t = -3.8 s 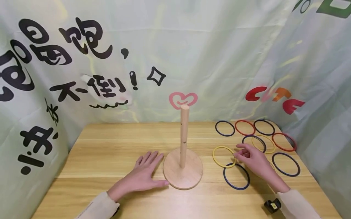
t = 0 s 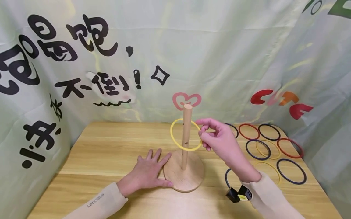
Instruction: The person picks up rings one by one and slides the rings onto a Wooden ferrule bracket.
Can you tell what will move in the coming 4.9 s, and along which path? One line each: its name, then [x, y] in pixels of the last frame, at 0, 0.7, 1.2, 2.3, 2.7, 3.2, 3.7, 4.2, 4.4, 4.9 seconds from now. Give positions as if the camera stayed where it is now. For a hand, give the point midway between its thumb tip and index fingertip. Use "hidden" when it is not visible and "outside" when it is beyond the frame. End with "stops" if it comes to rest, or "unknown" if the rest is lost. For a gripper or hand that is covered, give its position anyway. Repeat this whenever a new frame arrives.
yellow plastic ring: [187, 134] [185, 157] [184, 166] stops
blue plastic ring: [238, 181] [238, 181] [238, 181] [238, 181] [238, 181] [238, 182] [231, 184] [221, 173] [220, 166] [216, 144]
right hand: [200, 130] [198, 153] [195, 161] [219, 164] [245, 170] [247, 174] [243, 178] [234, 166] [233, 161] [232, 139]

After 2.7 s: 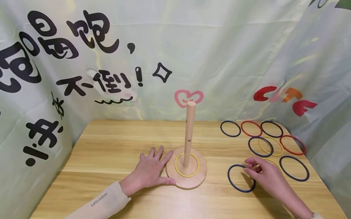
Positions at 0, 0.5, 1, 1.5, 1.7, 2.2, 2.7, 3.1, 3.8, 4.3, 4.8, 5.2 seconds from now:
blue plastic ring: [242, 178] [240, 179] [233, 181] [224, 171] [223, 164] [219, 141] [212, 117] [198, 113] [191, 135] [189, 152] [187, 162] [187, 163]
right hand: [247, 167] [249, 172] [246, 176] [237, 164] [236, 158] [235, 136] [233, 113] [218, 109] [208, 132] [204, 149] [199, 158] [200, 160]

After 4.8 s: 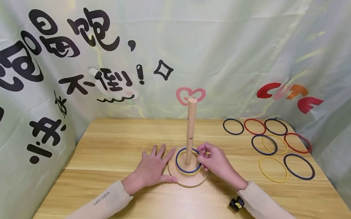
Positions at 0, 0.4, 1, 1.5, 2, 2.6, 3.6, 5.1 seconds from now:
yellow plastic ring: [273, 169] [273, 169] [273, 169] [273, 169] [273, 169] [269, 168] [233, 163] [196, 115]
right hand: [201, 157] [202, 159] [225, 158] [263, 168] [268, 173] [266, 174] [251, 160] [217, 109]

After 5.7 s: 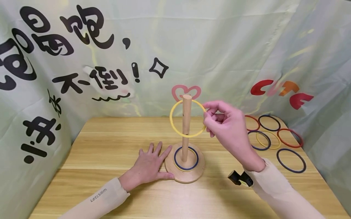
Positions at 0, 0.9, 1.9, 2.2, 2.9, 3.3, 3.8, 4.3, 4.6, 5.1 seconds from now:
yellow plastic ring: [188, 118] [186, 144] [186, 157] stops
blue plastic ring: [258, 141] [258, 141] [258, 141] [258, 141] [258, 141] [258, 141] [258, 140] [257, 143] [250, 143] [234, 151]
right hand: [206, 113] [201, 140] [199, 153] [198, 154] [210, 150] [236, 145] [256, 144] [256, 150] [251, 153] [239, 155]

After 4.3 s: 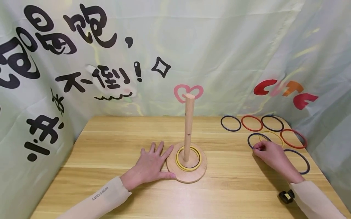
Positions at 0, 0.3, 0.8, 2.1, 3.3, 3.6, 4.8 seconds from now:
blue plastic ring: [259, 143] [253, 144] [237, 151] [213, 143] [194, 110] [192, 119] [189, 153]
right hand: [259, 151] [253, 154] [242, 155] [225, 131] [210, 106] [207, 114] [202, 148]

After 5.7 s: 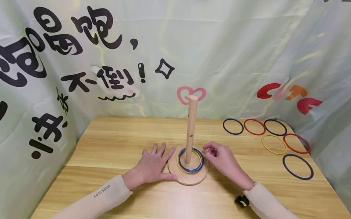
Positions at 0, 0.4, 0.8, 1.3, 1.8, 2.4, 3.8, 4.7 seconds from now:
yellow plastic ring: [274, 144] [274, 144] [274, 144] [270, 146] [259, 150] [234, 158] [197, 110] [191, 148]
right hand: [209, 152] [233, 149] [262, 146] [267, 150] [260, 153] [244, 153] [214, 106] [203, 145]

